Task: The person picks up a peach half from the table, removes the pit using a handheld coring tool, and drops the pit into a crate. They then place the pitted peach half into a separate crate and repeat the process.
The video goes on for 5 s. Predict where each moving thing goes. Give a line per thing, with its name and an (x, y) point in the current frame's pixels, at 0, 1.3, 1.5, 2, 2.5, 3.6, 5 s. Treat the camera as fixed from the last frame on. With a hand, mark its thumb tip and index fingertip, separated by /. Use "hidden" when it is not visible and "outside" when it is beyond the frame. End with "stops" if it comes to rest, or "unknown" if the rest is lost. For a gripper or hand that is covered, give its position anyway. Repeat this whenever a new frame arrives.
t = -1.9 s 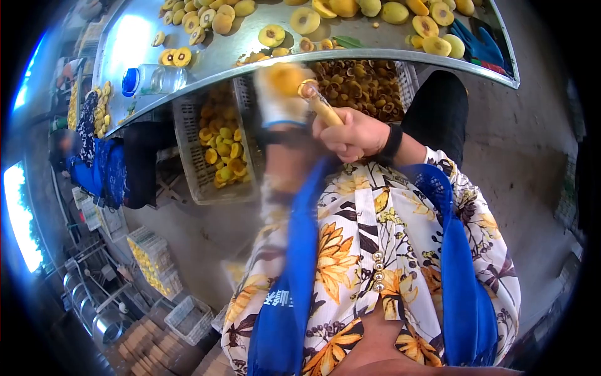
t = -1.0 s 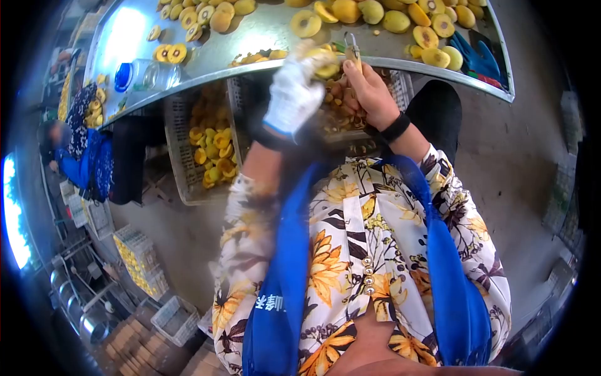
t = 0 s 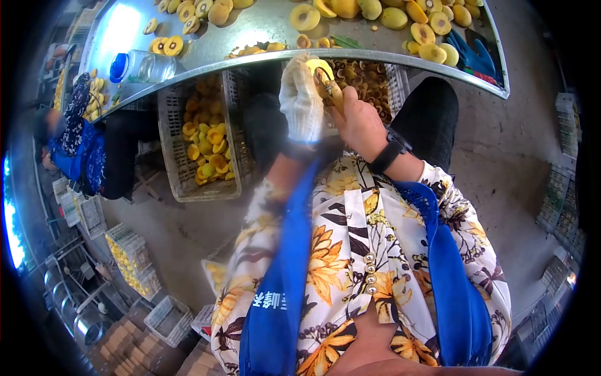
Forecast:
wooden-handled coring tool: (331, 88) (324, 98) (323, 89) (320, 92) (317, 89) (354, 44) (320, 88)
yellow peach half: (318, 74) (316, 79) (312, 71) (316, 69) (281, 72) hidden hidden
yellow peach half: (304, 17) (304, 17) (304, 17) (304, 17) (304, 17) (329, 66) (316, 78)
left hand: (298, 66)/(308, 57) (300, 47)/(318, 58) (292, 46)/(310, 51) (302, 48)/(315, 52) (257, 59)/(278, 61) (301, 33)/(321, 35) (302, 50)/(305, 49)
right hand: (330, 111)/(345, 101) (329, 112)/(337, 106) (323, 107)/(331, 99) (318, 113)/(319, 111) (319, 118)/(316, 115) (331, 58)/(338, 44) (319, 111)/(321, 109)

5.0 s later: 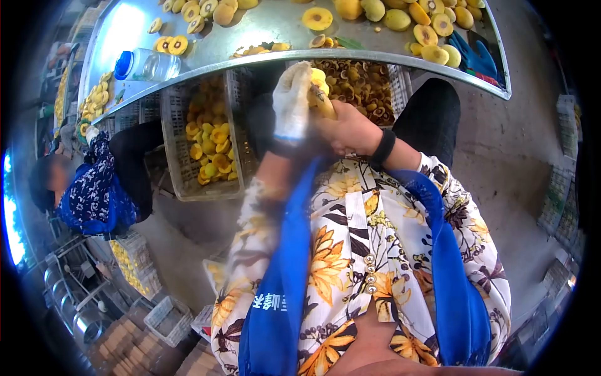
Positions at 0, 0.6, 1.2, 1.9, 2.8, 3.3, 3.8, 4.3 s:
wooden-handled coring tool: (322, 102) (320, 109) (318, 102) (351, 104) (373, 61) (339, 94) (333, 108) (341, 93)
yellow peach half: (316, 84) (323, 91) (305, 91) (211, 124) hidden hidden hidden hidden
yellow peach half: (317, 18) (317, 18) (317, 18) (317, 18) (355, 66) (314, 79) (326, 86) (281, 84)
left hand: (305, 66)/(308, 63) (310, 67)/(323, 75) (283, 75)/(303, 75) (193, 111)/(198, 111) (343, 73)/(355, 44) (287, 60)/(307, 60) (314, 64)/(320, 67) (256, 72)/(276, 69)
right hand: (321, 125)/(323, 123) (315, 135)/(317, 131) (309, 117)/(312, 110) (343, 117)/(352, 108) (360, 66)/(355, 68) (332, 108)/(349, 98) (330, 122)/(338, 118) (343, 115)/(334, 121)

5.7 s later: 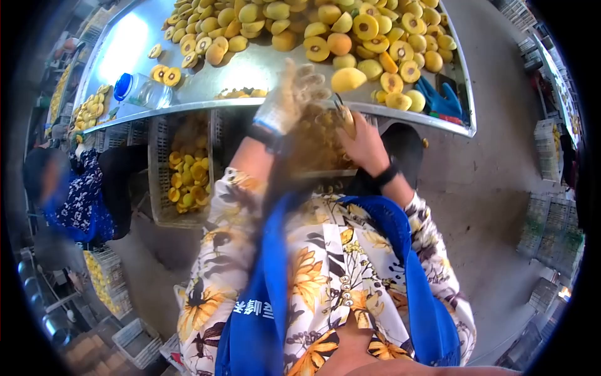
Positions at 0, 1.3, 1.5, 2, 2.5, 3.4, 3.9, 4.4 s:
wooden-handled coring tool: (346, 118) (360, 114) (340, 125) (328, 131) (313, 149) (324, 149) (354, 145) (364, 109)
yellow peach half: (348, 80) (332, 100) (311, 122) (300, 128) (309, 130) hidden hidden hidden
yellow peach half: (316, 48) (316, 48) (316, 48) (316, 48) (316, 48) (316, 48) (320, 43) (338, 107)
left hand: (292, 59)/(314, 71) (314, 84)/(335, 87) (297, 102)/(317, 101) (284, 111)/(299, 113) (300, 114)/(308, 117) (216, 104)/(200, 101) (330, 56)/(305, 23) (321, 102)/(323, 76)
right hand: (338, 129)/(346, 114) (352, 126)/(360, 110) (332, 135)/(341, 119) (318, 143)/(330, 133) (312, 162)/(320, 156) (320, 159)/(325, 153) (347, 152)/(354, 140) (346, 113)/(336, 112)

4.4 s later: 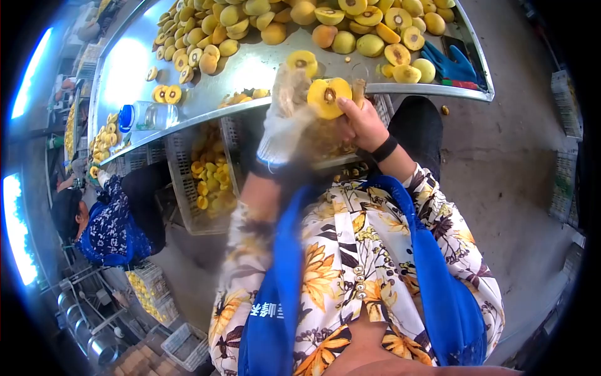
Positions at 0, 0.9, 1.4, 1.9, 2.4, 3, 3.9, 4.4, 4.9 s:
wooden-handled coring tool: (358, 93) (322, 125) (317, 126) (314, 136) (307, 140) (305, 142) (321, 129) (338, 80) (323, 114)
yellow peach half: (329, 97) (312, 126) (300, 121) (305, 124) (300, 125) (306, 124) hidden hidden hidden
yellow peach half: (301, 64) (300, 66) (300, 66) (300, 66) (300, 66) (300, 66) (293, 76) (304, 84) (317, 127)
left hand: (306, 98)/(305, 69) (299, 110)/(310, 113) (278, 112)/(285, 103) (289, 106)/(301, 106) (281, 106)/(293, 108) (289, 103)/(302, 106) (294, 74)/(277, 58) (306, 89)/(298, 74) (299, 111)/(310, 103)
right hand: (339, 101)/(329, 102) (312, 140)/(318, 130) (316, 143)/(326, 130) (316, 151)/(327, 145) (305, 155)/(309, 153) (303, 163)/(305, 161) (315, 148)/(317, 146) (319, 94)/(329, 73) (323, 120)/(332, 122)

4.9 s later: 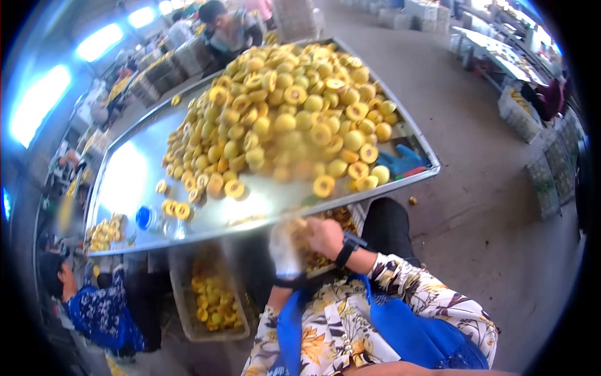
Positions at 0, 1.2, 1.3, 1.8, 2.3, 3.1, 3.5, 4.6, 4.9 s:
wooden-handled coring tool: (302, 227) (298, 229) (299, 230) (296, 239) (290, 246) (288, 250) (282, 251) (287, 209) (292, 222)
yellow peach half: (297, 233) (284, 225) (286, 225) (287, 229) (283, 234) (287, 237) (269, 236) hidden hidden
yellow peach half: (235, 189) (235, 189) (235, 189) (235, 189) (235, 189) (235, 189) (235, 189) (275, 220) (280, 236)
left hand: (284, 224)/(291, 219) (270, 221)/(280, 213) (271, 221)/(279, 213) (282, 224)/(281, 216) (268, 221)/(279, 222) (274, 221)/(284, 225) (247, 230)/(262, 230) (282, 227)/(268, 201) (269, 229)/(281, 222)
right hand: (303, 231)/(310, 232) (300, 244)/(310, 238) (300, 246)/(311, 240) (302, 255)/(304, 250) (294, 260)/(294, 259) (289, 267)/(291, 265) (285, 269)/(282, 266) (280, 223)/(284, 213) (286, 234)/(289, 224)

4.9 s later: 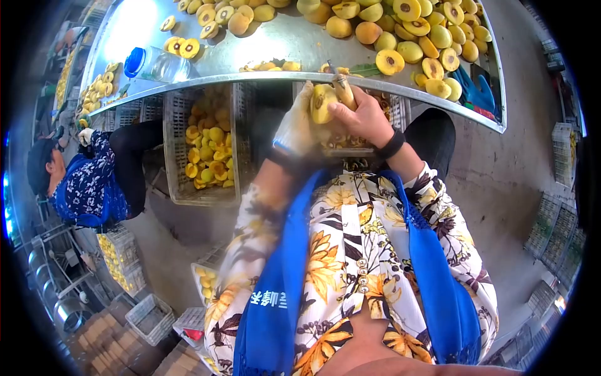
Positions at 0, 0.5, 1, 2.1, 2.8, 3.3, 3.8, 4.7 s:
wooden-handled coring tool: (344, 90) (339, 110) (336, 114) (332, 123) (341, 126) (399, 109) (355, 91) (338, 118)
yellow peach half: (390, 62) (390, 62) (390, 62) (390, 62) (390, 62) (379, 62) (332, 97) (338, 100)
left hand: (311, 89)/(327, 85) (305, 90)/(315, 83) (311, 90)/(318, 85) (319, 80)/(330, 87) (260, 66)/(239, 58) (386, 60)/(378, 50) (309, 76)/(331, 74) (330, 80)/(338, 82)
right hand: (334, 103)/(337, 91) (334, 126)/(345, 114) (338, 131)/(349, 128) (326, 141)/(329, 142) (337, 146)/(340, 146) (380, 118)/(390, 107) (343, 104)/(357, 93) (340, 135)/(344, 126)

